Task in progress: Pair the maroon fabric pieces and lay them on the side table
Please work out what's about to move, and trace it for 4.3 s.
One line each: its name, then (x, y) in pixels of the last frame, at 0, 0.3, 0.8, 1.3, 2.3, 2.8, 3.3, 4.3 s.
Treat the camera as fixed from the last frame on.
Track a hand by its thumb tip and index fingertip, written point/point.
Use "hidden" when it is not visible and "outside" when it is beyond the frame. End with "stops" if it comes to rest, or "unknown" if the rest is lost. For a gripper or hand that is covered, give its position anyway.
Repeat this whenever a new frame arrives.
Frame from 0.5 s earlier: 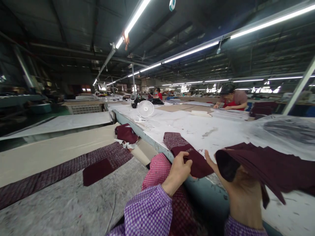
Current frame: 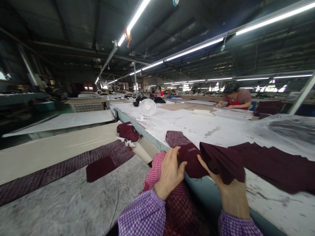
maroon fabric pieces: (222, 162) (221, 162) (219, 162) (205, 158) (151, 174) (158, 165) (153, 152) (145, 156)
left hand: (183, 160)/(180, 147) (184, 162)/(188, 154) (167, 149)/(170, 153) (193, 170)/(184, 141) (149, 155)/(149, 150) (146, 150)/(143, 146) unknown
right hand: (236, 158)/(228, 150) (231, 156)/(223, 149) (228, 154)/(222, 146) (211, 149)/(210, 147) (178, 131)/(173, 131) (166, 152)/(165, 150) (155, 166)/(156, 147) (151, 174)/(143, 167)

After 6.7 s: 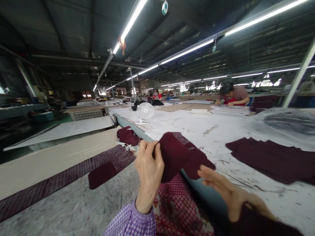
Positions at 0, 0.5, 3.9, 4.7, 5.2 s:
maroon fabric pieces: (263, 224) hidden (236, 189) (217, 169) (207, 160)
maroon fabric piece with cut corners: (171, 156) (185, 161) (203, 163) (199, 156) (189, 152)
left hand: (157, 144)/(159, 143) (178, 147)/(172, 151) (182, 151)/(187, 150) (178, 147)/(186, 145) (166, 137)/(168, 135)
right hand: (240, 196)/(231, 207) (188, 177)/(179, 166) (250, 168)/(241, 161) unknown

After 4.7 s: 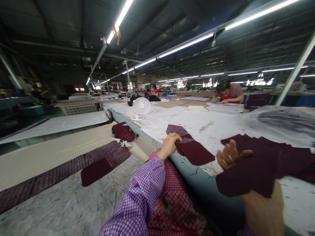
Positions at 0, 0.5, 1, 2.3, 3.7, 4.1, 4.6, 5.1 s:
maroon fabric pieces: (212, 165) (204, 156) (165, 155) (209, 167) (209, 168) (210, 167) (208, 163) (207, 164)
left hand: (175, 143)/(183, 141) (163, 133)/(164, 131) (168, 150)/(163, 139) (199, 153)/(206, 151) (199, 153)/(205, 152) (199, 153)/(205, 152) (193, 154)/(198, 153) (191, 154)/(196, 154)

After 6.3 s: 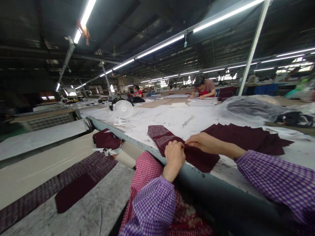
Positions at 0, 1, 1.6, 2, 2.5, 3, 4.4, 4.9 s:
maroon fabric pieces: (199, 157) (193, 157) (194, 156) (200, 158) (223, 136) (233, 134) (225, 139) hidden
left hand: (183, 149)/(185, 149) (176, 151)/(179, 155) (175, 151)/(178, 155) (182, 160)/(179, 155) (178, 154)/(178, 149) (178, 152)/(179, 155) (175, 150)/(175, 158) (169, 146)/(170, 154)
right hand: (192, 144)/(186, 146) (194, 150)/(180, 152) (193, 150)/(179, 153) (188, 153)/(182, 145) (219, 124)/(218, 126) (236, 116)/(233, 115) (228, 123)/(227, 120) (183, 145)/(184, 148)

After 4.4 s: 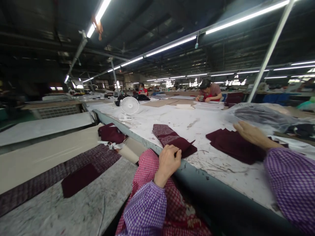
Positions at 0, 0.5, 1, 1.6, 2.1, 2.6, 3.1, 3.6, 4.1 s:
maroon fabric piece with cut corners: (181, 145) (180, 142) (126, 148) (167, 138) (190, 155) (196, 159) stops
left hand: (180, 149)/(180, 157) (174, 144)/(175, 153) (140, 138)/(142, 138) (155, 139)/(160, 134) (162, 135)/(167, 135) (189, 144)/(193, 143) (190, 145)/(194, 146) stops
right hand: (235, 128)/(234, 125) (189, 145)/(189, 148) (181, 148)/(178, 147) (185, 135)/(174, 152) (193, 147)/(183, 140) (199, 146)/(194, 142) (199, 143)/(197, 146) (198, 145)/(197, 147) (198, 143)/(194, 145)

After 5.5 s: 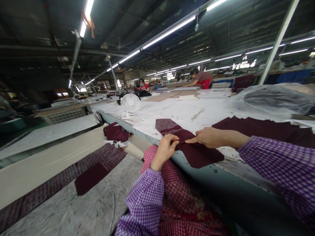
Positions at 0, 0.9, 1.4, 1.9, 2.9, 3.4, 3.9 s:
maroon fabric piece with cut corners: (199, 151) (199, 151) (243, 130) (251, 127) stops
maroon fabric piece with cut corners: (186, 138) (186, 138) (186, 138) (186, 138) (169, 134) (160, 123) (194, 146)
left hand: (177, 142)/(180, 141) (176, 137)/(179, 139) (189, 147)/(187, 145) (193, 152)/(192, 149) (155, 134)/(154, 135) (161, 132)/(161, 136) (185, 137)/(187, 137)
right hand: (203, 140)/(186, 141) (194, 142)/(186, 138) (247, 120)/(247, 117) (219, 117)/(213, 117) (183, 143)/(180, 142) (185, 125)/(180, 135) (194, 137)/(188, 128)

